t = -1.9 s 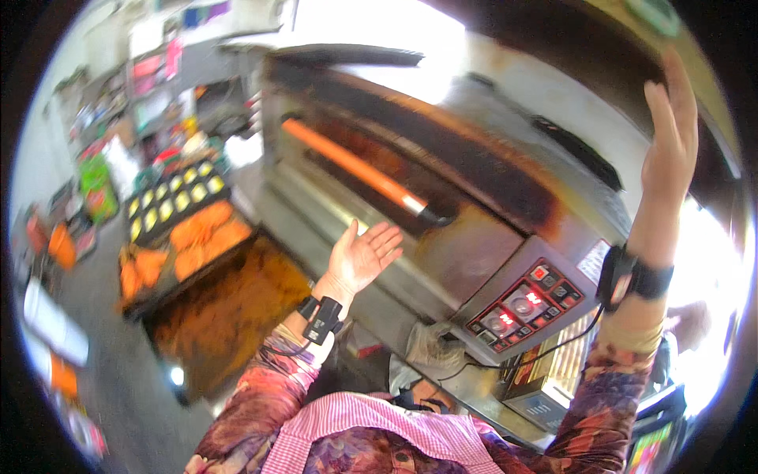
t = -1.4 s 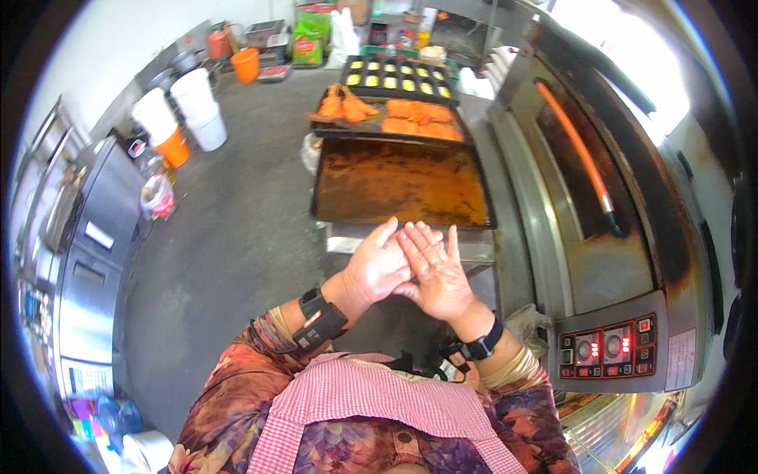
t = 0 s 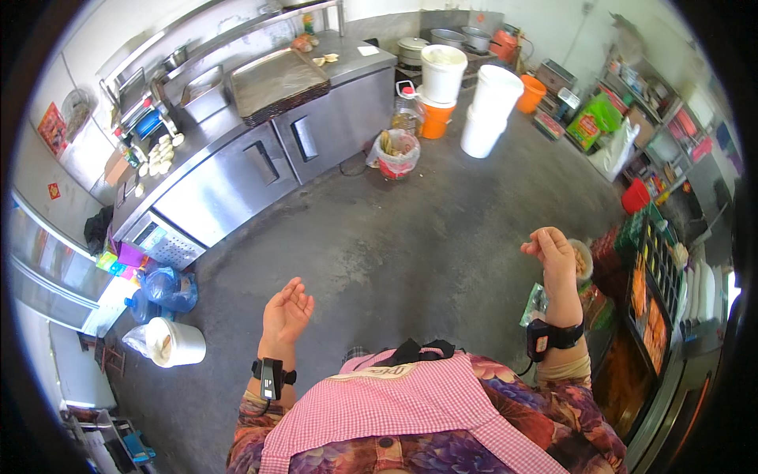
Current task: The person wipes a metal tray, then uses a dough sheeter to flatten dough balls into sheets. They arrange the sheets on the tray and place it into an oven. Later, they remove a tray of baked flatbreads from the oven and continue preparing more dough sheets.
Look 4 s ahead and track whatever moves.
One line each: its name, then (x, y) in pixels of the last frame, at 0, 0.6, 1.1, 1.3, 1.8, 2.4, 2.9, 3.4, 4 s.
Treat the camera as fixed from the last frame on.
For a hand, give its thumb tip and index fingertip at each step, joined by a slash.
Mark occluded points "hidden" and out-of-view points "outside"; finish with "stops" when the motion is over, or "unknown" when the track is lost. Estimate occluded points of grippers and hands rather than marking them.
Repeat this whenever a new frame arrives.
stained beige wiping cloth: (326, 58) (326, 58) (326, 58) (326, 58) (326, 58) (332, 68) (325, 53) (298, 59) (322, 81)
left hand: (288, 289)/(295, 280) (243, 202)/(250, 196) (229, 173)/(233, 169) (225, 172)/(228, 168) (224, 142)/(227, 139) (237, 145)/(238, 144) (237, 152)/(238, 150) (242, 159)/(242, 158) (232, 153)/(234, 150)
right hand: (543, 233)/(534, 237) (435, 133)/(431, 148) (383, 61)/(381, 67) (365, 42)/(364, 48) (344, 50)/(345, 52) (345, 61)/(346, 63) (336, 42)/(335, 41) (296, 55)/(295, 56) (334, 81)/(326, 84)

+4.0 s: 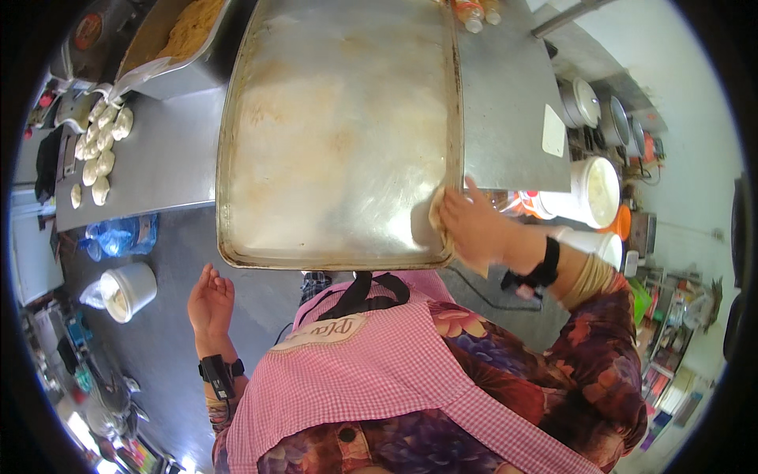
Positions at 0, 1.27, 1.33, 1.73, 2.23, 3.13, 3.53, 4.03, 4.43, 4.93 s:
stained beige wiping cloth: (441, 213) (417, 17) (413, 14) (345, 1) (270, 49) (308, 50) (258, 236) (422, 173) (389, 158) (448, 131)
left hand: (203, 275)/(207, 266) (183, 294)/(185, 286) (185, 296)/(187, 289) (194, 303)/(196, 296) (199, 306)/(201, 299) (196, 310)/(198, 301) (191, 280)/(196, 270) (191, 271)/(197, 260) (190, 273)/(195, 260) (213, 235)/(221, 224)
right hand: (458, 235)/(444, 209) (404, 10)/(429, 5) (397, 1)/outside outside (266, 77)/(256, 53) (293, 79)/(298, 48) (273, 265)/(248, 235) (432, 180)/(424, 173) (401, 162)/(387, 157) (448, 142)/(449, 140)

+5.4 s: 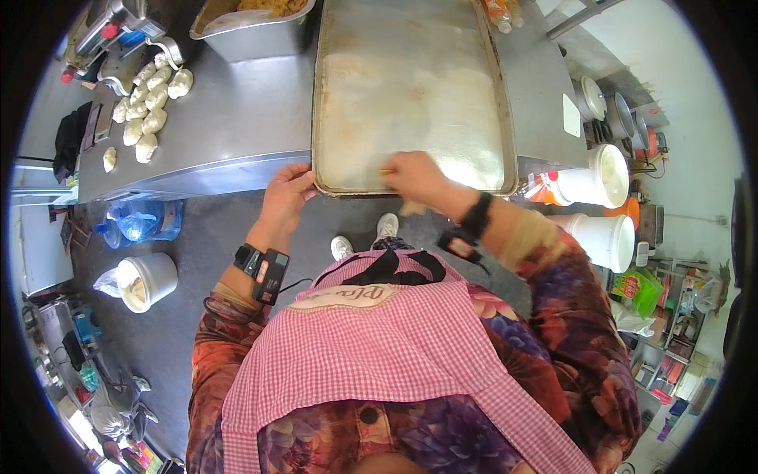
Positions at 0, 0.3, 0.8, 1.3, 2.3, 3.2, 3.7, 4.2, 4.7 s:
stained beige wiping cloth: (405, 192) (338, 193) (496, 154) (534, 107) stops
piece of white dough: (146, 148) (146, 148) (146, 148) (146, 148) (146, 148) (153, 148) (161, 145) (161, 113) (207, 98)
left hand: (309, 171)/(311, 166) (307, 168)/(304, 162) (302, 169)/(297, 162) (299, 178)/(307, 176) (223, 256)/(230, 249) (136, 273)/(136, 265) (123, 198)/(128, 190) (148, 139)/(145, 121) (139, 132)/(153, 123)
right hand: (389, 178)/(394, 179) (323, 190)/(327, 184) (497, 157)/(496, 143) (506, 154)/(512, 129) (439, 114)/(439, 100) (166, 154)/(147, 141) (172, 145)/(160, 137) (161, 104)/(165, 102) (202, 110)/(210, 86)

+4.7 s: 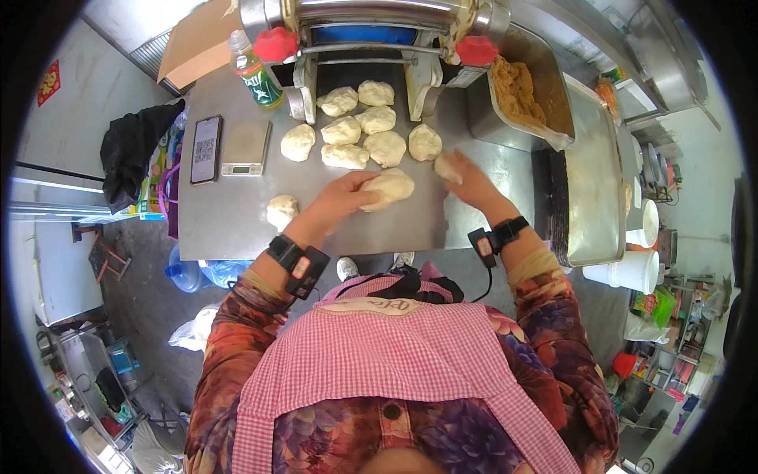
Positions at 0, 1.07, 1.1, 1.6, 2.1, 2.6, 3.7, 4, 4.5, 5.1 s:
piece of white dough: (386, 188) (448, 162) (446, 162) (381, 207) (397, 162) (420, 100) outside outside outside (363, 64)
left hand: (378, 195)/(382, 181) (438, 170)/(430, 142) (436, 173)/(426, 143) (365, 214)/(363, 191) (378, 165)/(369, 145) (416, 119)/(413, 80) outside outside (380, 7)/outside (348, 69)/(351, 52)
right hand: (448, 182)/(447, 154) (518, 33)/(489, 35) (512, 23)/(481, 30) (443, 7)/(417, 18) outside (424, 108)/(400, 74) outside (476, 8)/outside (483, 116)/(473, 100) (398, 74)/(391, 62)

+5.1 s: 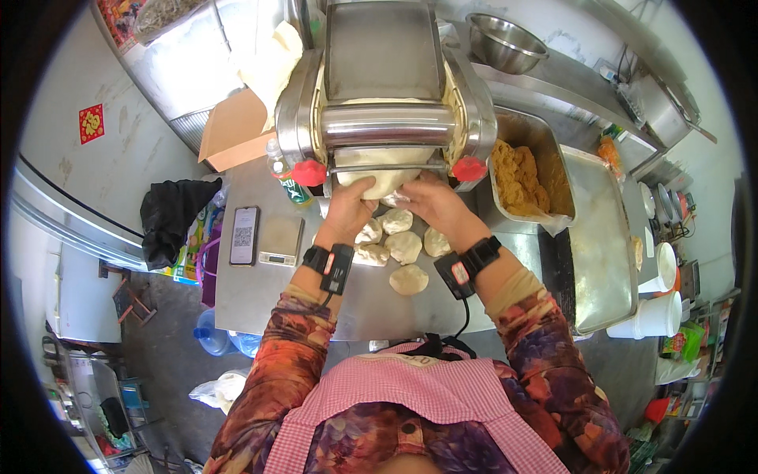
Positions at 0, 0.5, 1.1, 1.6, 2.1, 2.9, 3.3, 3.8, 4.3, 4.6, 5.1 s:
piece of white dough: (381, 173) (388, 207) (436, 278) (597, 336) (594, 290) (580, 295) (589, 294) (588, 293) (591, 289) (584, 293) (592, 291)
left hand: (368, 179)/(370, 162) (365, 241)/(372, 222) (400, 317)/(417, 297) (566, 307)/(561, 294) (569, 315)/(575, 309) (563, 268)/(561, 265) (559, 259)/(556, 258) (563, 336)/(571, 330) (563, 335)/(569, 328) (566, 330)/(572, 323) (453, 269)/(452, 246)
right hand: (410, 184)/(404, 171) (419, 226)/(409, 199) (467, 272)/(446, 237) (627, 331)/(609, 312) (605, 315)/(600, 307) (583, 290)/(590, 271) (570, 345)/(565, 325) (591, 297)/(595, 285) (562, 285)/(556, 269) (582, 280)/(587, 267) (613, 292)/(616, 276)

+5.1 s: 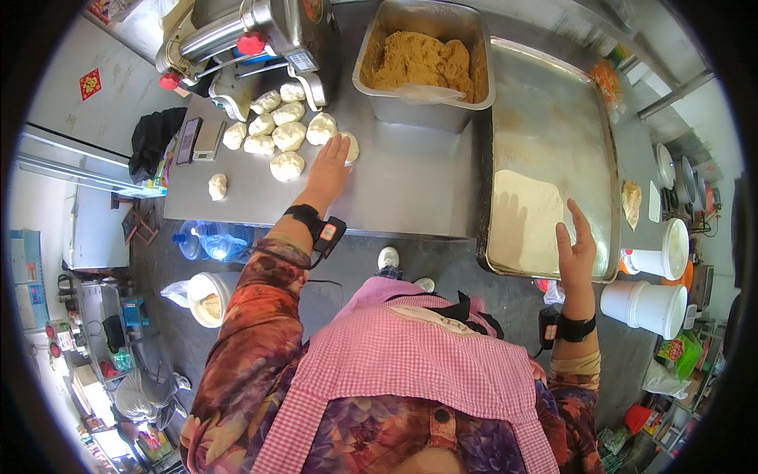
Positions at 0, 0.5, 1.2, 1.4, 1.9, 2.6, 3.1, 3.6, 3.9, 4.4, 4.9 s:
piece of white dough: (347, 148) (345, 179) (259, 150) (241, 155) (229, 153) (206, 123) (215, 12) (248, 13) (264, 7) (246, 16) (245, 72)
left hand: (348, 163)/(345, 138) (340, 188)/(349, 178) (254, 161)/(265, 140) (233, 166)/(248, 134) (221, 171)/(229, 125) (194, 133)/(200, 111) (180, 26)/(185, 15) (215, 32)/(229, 14) (230, 36)/(245, 10) (251, 70)/(262, 67) (244, 81)/(251, 68)
right hand: (560, 225)/(569, 204) (482, 222)/(489, 198) (258, 159)/(265, 142) (243, 152)/(251, 133) (225, 174)/(230, 125) (193, 134)/(203, 114) (214, 3)/outside (264, 8)/(263, 10) (242, 34)/(226, 30) (269, 107)/(256, 104) (267, 69)/(272, 61)

